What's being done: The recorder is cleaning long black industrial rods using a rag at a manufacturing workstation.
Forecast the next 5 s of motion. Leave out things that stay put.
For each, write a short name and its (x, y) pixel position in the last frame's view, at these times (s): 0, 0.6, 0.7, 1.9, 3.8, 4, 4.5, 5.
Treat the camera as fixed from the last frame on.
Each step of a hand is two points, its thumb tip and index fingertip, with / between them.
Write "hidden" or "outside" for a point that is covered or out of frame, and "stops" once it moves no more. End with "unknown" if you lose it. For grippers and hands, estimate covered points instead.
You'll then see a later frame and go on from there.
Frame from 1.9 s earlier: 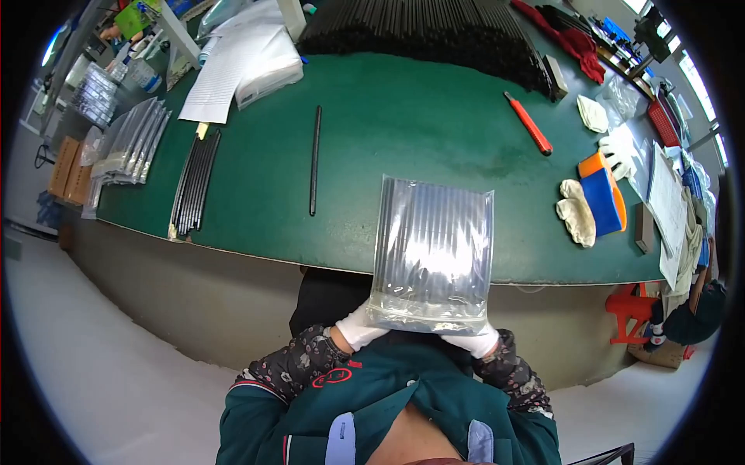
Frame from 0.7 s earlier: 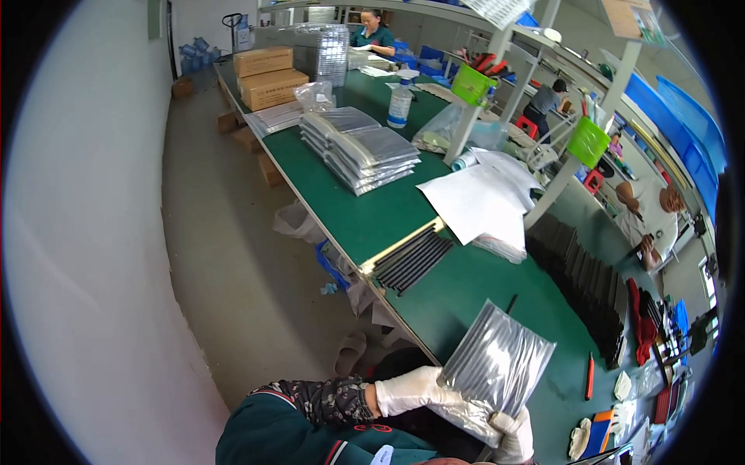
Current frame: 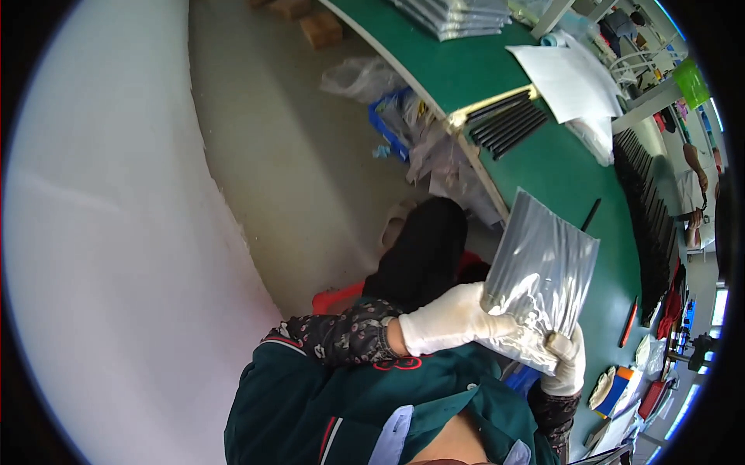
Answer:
clear plastic bag of rods: (539, 281) (567, 280) (569, 257) outside outside stops
single black rod: (589, 217) (589, 217) (589, 217) (589, 217) (589, 217) (592, 214) (521, 138) hidden
left hand: (516, 327)/(522, 305) (535, 326)/(541, 303) (537, 301)/(540, 280) outside (514, 206)/(541, 187) (572, 247)/(583, 220) (505, 160)/(508, 147) (469, 117)/(455, 77)
right hand: (550, 339)/(548, 307) (569, 346)/(567, 309) (574, 323)/(568, 284) outside outside (566, 403)/(577, 399) (569, 359)/(579, 354) (563, 361)/(573, 357)

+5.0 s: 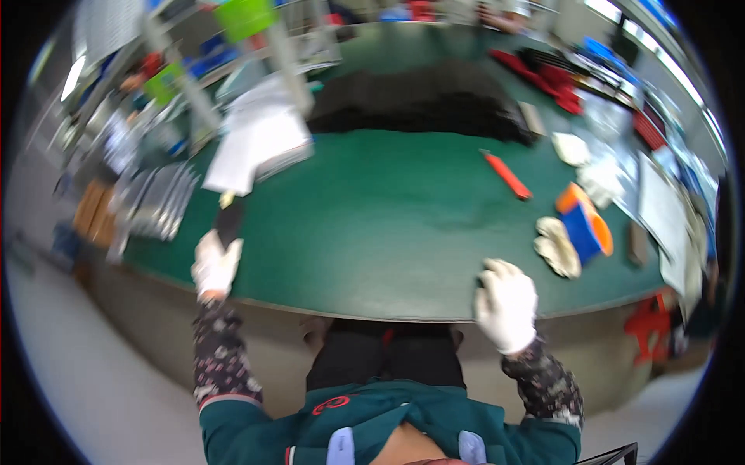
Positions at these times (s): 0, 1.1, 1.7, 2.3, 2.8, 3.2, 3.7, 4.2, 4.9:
red utility knife: (506, 176) (546, 184) hidden hidden hidden (567, 193) stops
bundle of black rods: hidden hidden hidden (476, 110) (477, 103) (473, 118) (480, 134) (465, 243) (430, 266)
left hand: (236, 243)/(210, 231) (401, 239)/(392, 195) (406, 257)/(406, 219) (398, 252)/(400, 213) (393, 218)/(394, 185) (447, 114)/(457, 145) (480, 146)/(492, 156) (471, 270)/(477, 282) (348, 260)/(331, 245)
right hand: (487, 291)/(488, 279) (555, 207)/(555, 201) (446, 78)/(456, 63) (447, 91)/(457, 80) (478, 68)/(488, 78) (490, 110)/(485, 130) (487, 150)/(479, 154) (477, 273)/(465, 277) (520, 275)/(538, 296)

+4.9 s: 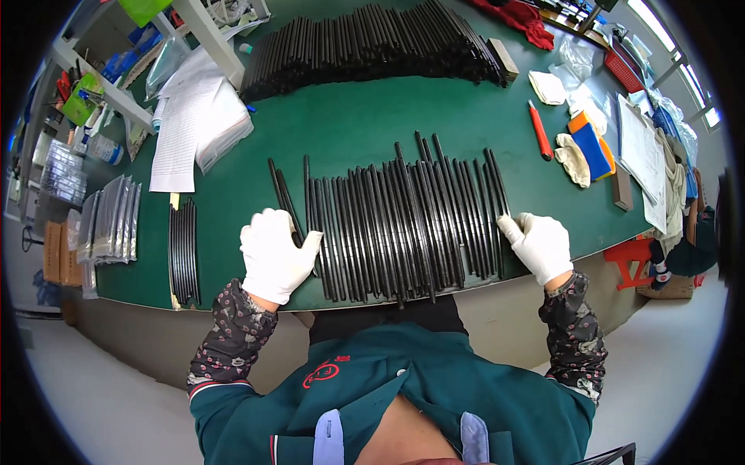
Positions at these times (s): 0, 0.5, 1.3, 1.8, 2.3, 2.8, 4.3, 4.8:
bundle of black rods: (402, 228) (408, 226) (436, 216) (431, 212) (437, 213) (449, 220) (431, 236) (402, 230)
left hand: (311, 238)/(290, 226) (327, 292)/(320, 226) (469, 260)/(489, 209) (455, 271)/(491, 227) (494, 257)/(518, 208) (484, 165)/(489, 132) (430, 237)/(446, 175) (332, 295)/(330, 238)
right hand: (499, 222)/(520, 240) (521, 224)/(528, 233) (547, 215)/(550, 186) (519, 234)/(523, 199) (535, 225)/(538, 192) (535, 231)/(535, 201) (511, 285)/(527, 221) (423, 313)/(410, 242)

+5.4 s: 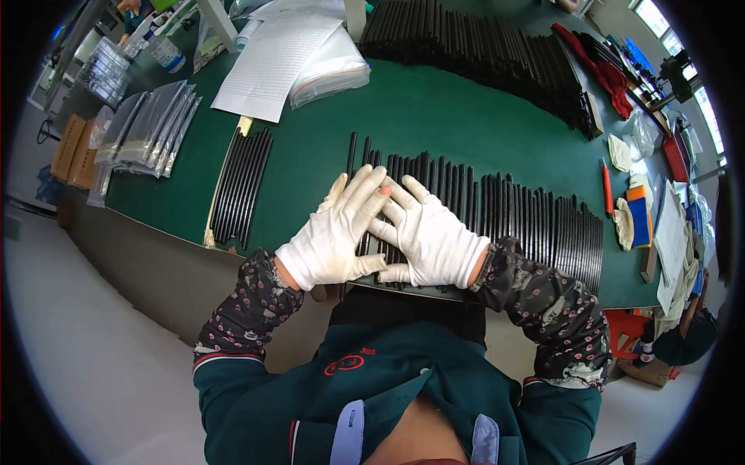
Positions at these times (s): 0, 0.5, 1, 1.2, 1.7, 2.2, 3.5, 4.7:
bundle of black rods: (477, 221) (461, 234) (448, 231) (452, 229) (477, 235) (491, 237) (459, 238) (464, 230)
off-white rag: (624, 224) (624, 224) (624, 224) (624, 224) (624, 224) (626, 212) (386, 163) (417, 103)
left hand: (391, 267)/(389, 183) (403, 323)/(427, 234) (386, 317)/(420, 273) (385, 313)/(419, 274) (393, 312)/(432, 266) (389, 306)/(428, 263) (426, 315)/(456, 281) (421, 319)/(451, 285)
right hand: (382, 277)/(367, 215) (437, 196)/(422, 166) (380, 130)/(355, 139) (399, 124)/(374, 132) (505, 158)/(494, 150) (624, 212)/(622, 212) (396, 170)/(397, 165) (415, 103)/(414, 98)

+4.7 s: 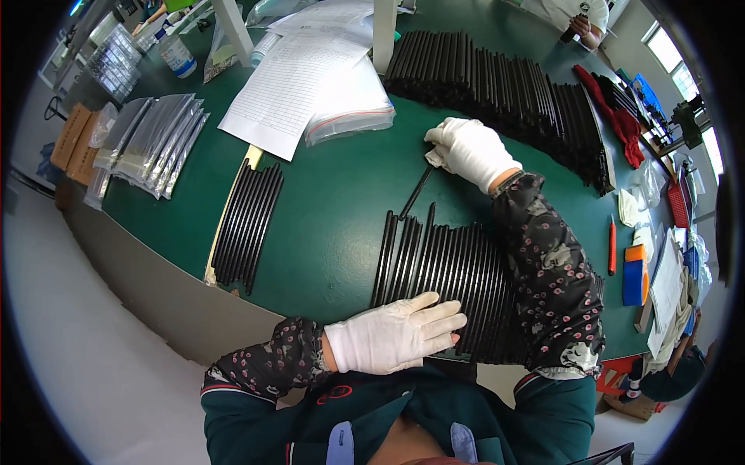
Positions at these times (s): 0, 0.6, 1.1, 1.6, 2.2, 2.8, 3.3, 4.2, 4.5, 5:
bundle of black rods: (471, 285) (470, 288) (465, 288) (463, 286) (462, 286) (460, 287) (456, 288) (463, 287) (461, 285) (457, 293)
off-white rag: (439, 151) (450, 134) (422, 166) (430, 184) (449, 188) (416, 179) (399, 211) (426, 155) (417, 179) (370, 201)
left hand: (421, 368)/(453, 338) (413, 366)/(449, 319) (407, 356)/(430, 297) (409, 356)/(437, 312) (405, 353)/(425, 304) (405, 362)/(434, 324) (400, 348)/(421, 326) (410, 354)/(435, 330) stops
right hand: (434, 147)/(433, 141) (438, 163)/(438, 163) (424, 164)/(417, 157) (429, 176)/(426, 167) (440, 181)/(440, 170) (419, 169)/(407, 153) (399, 215)/(404, 210) (423, 142)/(424, 135) (415, 167)/(413, 160) (369, 199)/(375, 196)

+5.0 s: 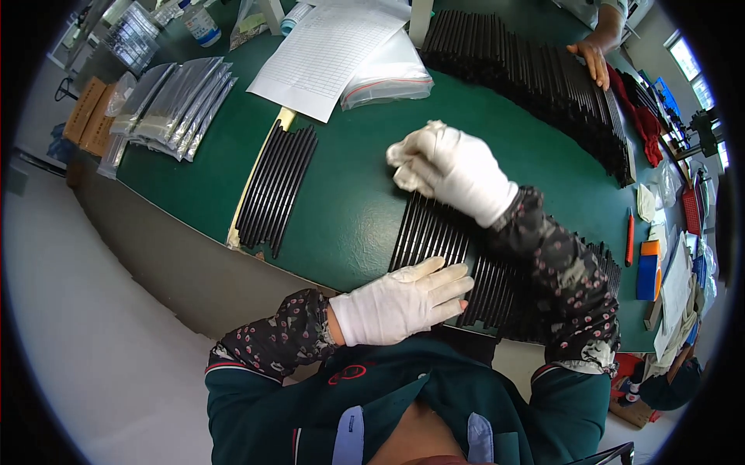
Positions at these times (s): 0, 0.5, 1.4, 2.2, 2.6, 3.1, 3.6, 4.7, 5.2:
bundle of black rods: (487, 267) (488, 264) (506, 256) (494, 266) (492, 260) stops
off-white rag: (411, 165) (431, 153) (432, 267) (374, 341) (383, 327) (402, 327) (410, 351) (371, 339) (446, 266)
left hand: (435, 322)/(462, 303) (430, 331)/(460, 304) (458, 230)/(479, 197) (465, 236)/(475, 204) (461, 234)/(471, 204) (457, 238)/(473, 204) (431, 263)/(469, 228) (441, 247)/(461, 226) (434, 239)/(467, 207)
right hand: (406, 166)/(411, 164) (430, 166)/(426, 154) (428, 281)/(435, 265) (375, 342)/(371, 326) (399, 341)/(389, 316) (406, 356)/(401, 341) (420, 376)/(416, 367) (372, 365)/(362, 347) (453, 279)/(449, 265)

